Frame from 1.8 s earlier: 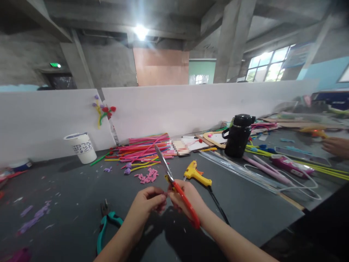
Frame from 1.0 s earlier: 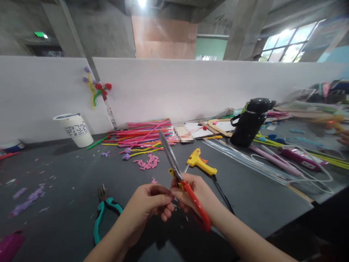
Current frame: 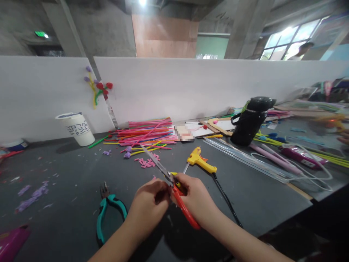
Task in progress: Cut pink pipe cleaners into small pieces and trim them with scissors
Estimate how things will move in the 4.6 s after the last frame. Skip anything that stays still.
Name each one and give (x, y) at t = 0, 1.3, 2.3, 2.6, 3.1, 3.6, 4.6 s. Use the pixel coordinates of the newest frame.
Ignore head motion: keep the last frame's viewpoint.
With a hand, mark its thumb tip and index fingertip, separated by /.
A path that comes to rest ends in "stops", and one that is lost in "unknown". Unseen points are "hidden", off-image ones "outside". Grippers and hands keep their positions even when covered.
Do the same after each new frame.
scissors with red and yellow handles: (172, 183) (177, 183) (177, 187) (177, 187) (177, 187) (187, 175) (177, 183)
small pink pipe cleaner piece: (168, 190) (151, 169) (146, 169) (146, 169) (145, 168) (171, 186) (151, 170)
left hand: (168, 195)/(172, 197) (152, 172)/(150, 170) (148, 173)/(148, 171) (149, 172)/(149, 171) (149, 171)/(149, 171) (171, 186)/(172, 192) (153, 174)/(155, 175)
right hand: (175, 193)/(176, 194) (172, 196)/(179, 191) (174, 202)/(184, 195) (175, 203)/(185, 195) (176, 200)/(187, 198) (177, 184)/(179, 188) (175, 201)/(183, 191)

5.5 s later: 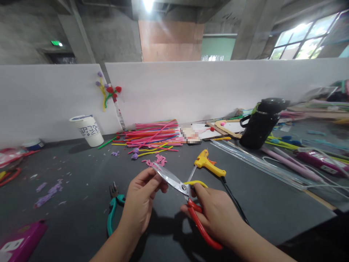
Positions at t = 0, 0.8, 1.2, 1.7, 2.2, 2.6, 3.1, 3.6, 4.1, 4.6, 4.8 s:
scissors with red and yellow handles: (186, 189) (192, 187) (194, 173) (189, 180) (184, 187) (184, 188) (183, 188) (184, 189) (192, 180) (188, 183) (183, 189)
small pink pipe cleaner piece: (158, 170) (164, 173) (182, 192) (182, 192) (157, 171) (155, 169) (155, 169) (155, 169) (171, 179) (169, 178) (157, 170)
left hand: (162, 175)/(164, 176) (166, 177)/(167, 179) (184, 193)/(187, 201) (183, 198)/(182, 196) (160, 174)/(160, 174) (159, 174)/(160, 172) (160, 173)/(161, 173) (160, 174)/(161, 174) (172, 180)/(173, 182) (170, 181)/(170, 182) (160, 175)/(162, 176)
right hand: (184, 205)/(193, 199) (185, 199)/(198, 203) (182, 187)/(184, 189) (186, 192)/(188, 194) (180, 207)/(190, 197) (182, 203)/(190, 197) (182, 202)/(191, 197) (181, 204)/(193, 202) (184, 191)/(193, 197) (178, 198)/(188, 195) (177, 209)/(187, 197)

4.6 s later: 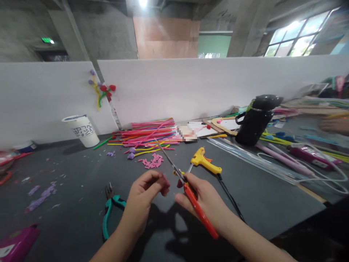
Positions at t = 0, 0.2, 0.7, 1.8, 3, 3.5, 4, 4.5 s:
scissors with red and yellow handles: (183, 181) (179, 187) (178, 186) (192, 171) (180, 185) (183, 185) (187, 173) (185, 176)
small pink pipe cleaner piece: (164, 178) (152, 170) (150, 171) (174, 186) (154, 174) (157, 173) (179, 195) (179, 193)
left hand: (165, 180)/(165, 181) (155, 175)/(157, 175) (154, 176)/(155, 175) (174, 185)/(174, 189) (158, 176)/(160, 176) (157, 175)/(159, 175) (181, 194)/(180, 199) (178, 197)/(178, 195)
right hand: (174, 197)/(184, 194) (172, 208)/(184, 196) (173, 206)/(185, 196) (181, 183)/(184, 187) (177, 204)/(187, 196) (178, 198)/(192, 199) (181, 190)/(182, 191) (181, 191)/(182, 193)

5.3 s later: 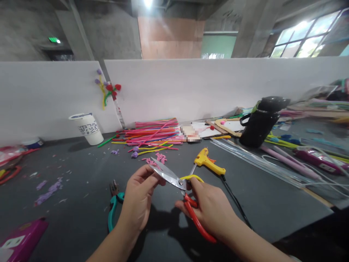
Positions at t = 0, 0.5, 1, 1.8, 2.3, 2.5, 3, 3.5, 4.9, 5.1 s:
scissors with red and yellow handles: (183, 184) (183, 185) (183, 185) (184, 185) (184, 187) (185, 187) (191, 182) (194, 175) (199, 169) (193, 173)
small pink pipe cleaner piece: (155, 170) (154, 169) (155, 168) (155, 168) (156, 170) (157, 170) (167, 177) (180, 191) (180, 185) (181, 187)
left hand: (160, 174)/(161, 172) (161, 174)/(162, 173) (161, 174)/(161, 173) (160, 174)/(161, 173) (161, 176)/(161, 176) (161, 176)/(162, 175) (166, 179)/(165, 181) (179, 194)/(180, 198) (180, 188)/(179, 193) (179, 191)/(180, 196)
right hand: (179, 202)/(188, 192) (180, 202)/(189, 194) (180, 202)/(191, 197) (180, 202)/(191, 196) (180, 204)/(191, 199) (180, 204)/(193, 201) (185, 194)/(195, 197) (186, 186)/(190, 188) (187, 180)/(191, 187) (183, 185)/(187, 188)

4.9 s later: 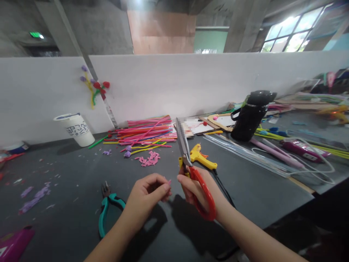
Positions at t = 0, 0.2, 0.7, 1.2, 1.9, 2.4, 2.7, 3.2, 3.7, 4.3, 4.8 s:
scissors with red and yellow handles: (188, 165) (183, 170) (183, 171) (182, 176) (172, 182) (172, 182) (171, 183) (175, 183) (182, 168) (182, 171) (171, 180)
small pink pipe cleaner piece: (170, 183) (171, 184) (171, 186) (173, 189) (146, 168) (146, 167) (146, 167) (148, 167) (170, 184) (171, 189) (148, 167)
left hand: (170, 186)/(169, 191) (170, 189)/(170, 194) (169, 190)/(169, 196) (173, 191)/(172, 191) (149, 171)/(149, 172) (148, 171)/(148, 171) (148, 170)/(148, 172) (148, 170)/(148, 170) (166, 187)/(167, 191) (171, 191)/(173, 191) (150, 170)/(149, 171)
right hand: (177, 178)/(181, 183) (172, 182)/(177, 185) (174, 184)/(175, 185) (176, 189)/(177, 190) (165, 199)/(177, 191) (165, 198)/(176, 191) (166, 197)/(177, 193) (168, 194)/(179, 194) (171, 181)/(174, 183) (173, 186)/(174, 188) (166, 194)/(175, 188)

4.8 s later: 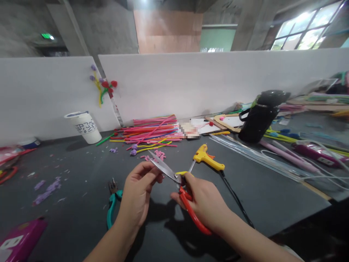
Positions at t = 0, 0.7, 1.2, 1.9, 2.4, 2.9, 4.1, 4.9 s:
scissors with red and yellow handles: (178, 180) (179, 181) (178, 181) (178, 182) (193, 172) (191, 166) stops
small pink pipe cleaner piece: (156, 165) (153, 165) (152, 166) (152, 165) (169, 173) (178, 186) (161, 179) hidden
small pink pipe cleaner piece: hidden hidden hidden hidden hidden hidden (156, 162) (167, 172)
left hand: (159, 169)/(157, 169) (156, 168)/(156, 168) (155, 167)/(155, 167) (155, 168)/(155, 167) (170, 176)/(169, 178) (178, 184)/(180, 191) (156, 165)/(157, 168) (168, 170)/(165, 166)
right hand: (174, 193)/(182, 187) (174, 195)/(183, 188) (172, 194)/(183, 189) (173, 195)/(185, 192) (181, 180)/(186, 186) (181, 180)/(182, 183) (186, 173)/(192, 178) (185, 178)/(188, 181)

